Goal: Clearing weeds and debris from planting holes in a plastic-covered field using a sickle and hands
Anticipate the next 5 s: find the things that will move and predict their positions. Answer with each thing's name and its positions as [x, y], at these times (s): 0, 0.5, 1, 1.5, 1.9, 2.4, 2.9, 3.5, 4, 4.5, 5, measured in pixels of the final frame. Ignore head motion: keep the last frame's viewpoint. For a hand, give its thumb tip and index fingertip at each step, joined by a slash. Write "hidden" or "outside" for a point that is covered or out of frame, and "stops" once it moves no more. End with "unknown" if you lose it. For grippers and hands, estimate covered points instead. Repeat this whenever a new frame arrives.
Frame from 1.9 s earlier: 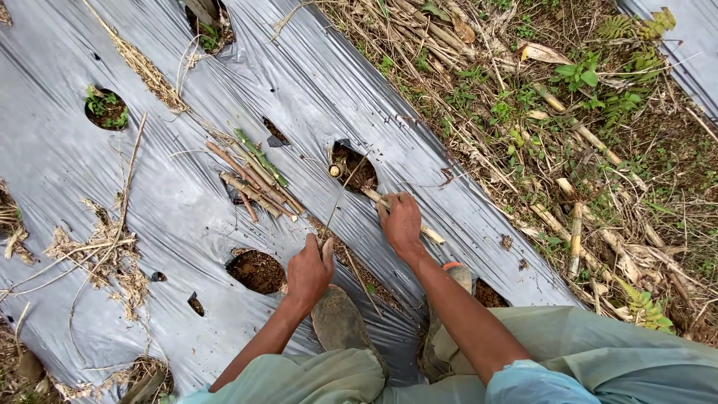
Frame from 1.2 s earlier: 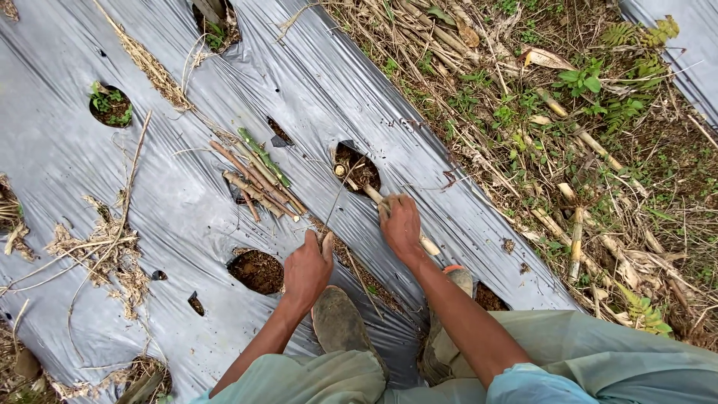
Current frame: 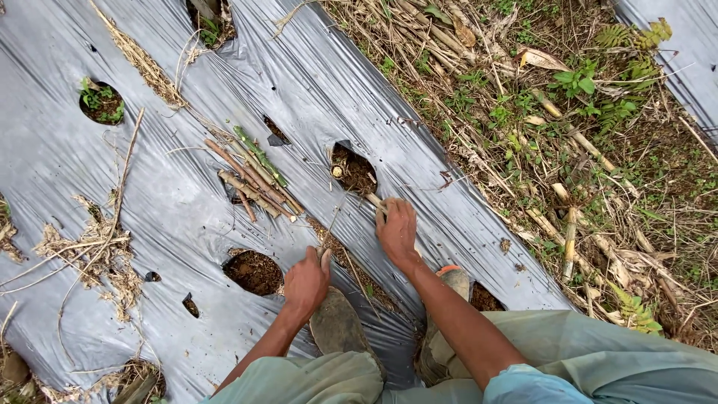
curved sickle with wooden handle: [326, 237] [299, 261] [231, 240] [209, 243] [204, 242] [207, 242] [204, 242] [207, 242] [294, 219] [314, 229] [326, 232]
pale dry corn stalk piece: [384, 208] [409, 199] [424, 188] [507, 142] stops
corn stalk stump with roots: [338, 172] [338, 172] [338, 172] [338, 172] [363, 155] [399, 183] [374, 192] [385, 202] stops
left hand: [333, 253]/[318, 261] [305, 279]/[300, 283] [244, 244]/[239, 258] [228, 252]/[208, 257] [236, 247]/[224, 248] [237, 248]/[225, 246] [235, 248]/[222, 246] [227, 256]/[218, 263] [304, 241]/[295, 240] [322, 250]/[312, 247] [330, 255]/[319, 257]
right hand: [378, 211]/[381, 207] [450, 151]/[460, 143] [421, 196]/[420, 190] [340, 207]/[346, 205] [346, 165]/[352, 160] [358, 173]/[368, 170] [373, 186]/[384, 176] [383, 202]/[390, 192] [382, 211]/[387, 204] stops

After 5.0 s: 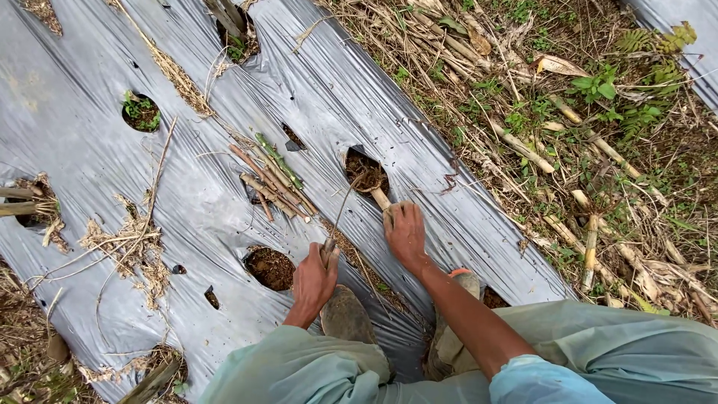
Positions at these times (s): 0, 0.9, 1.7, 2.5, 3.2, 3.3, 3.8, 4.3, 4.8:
curved sickle with wooden handle: [333, 231] [326, 240] [329, 235] [296, 226] [306, 229] [321, 234] [295, 230] [327, 239] [288, 232]
left hand: [336, 254]/[326, 255] [333, 261]/[324, 261] [331, 256]/[317, 248] [307, 242]/[307, 246] [320, 245]/[316, 260] [330, 252]/[324, 263] [307, 241]/[310, 257] [328, 262]/[321, 270] [307, 244]/[306, 255]

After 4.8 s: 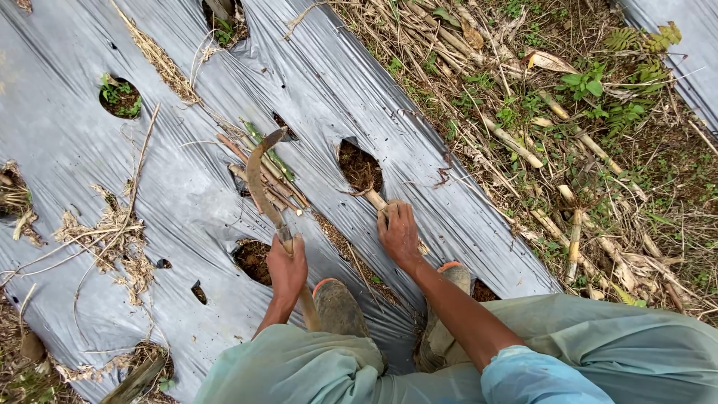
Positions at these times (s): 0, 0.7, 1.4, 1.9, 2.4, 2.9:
curved sickle with wooden handle: [279, 224] [308, 231] [318, 233] [287, 225] [319, 228] [309, 231]
left hand: [299, 237]/[297, 249] [315, 253]/[309, 256] [319, 261]/[307, 248] [306, 240]/[303, 245] [321, 251]/[314, 259] [317, 244]/[305, 245]

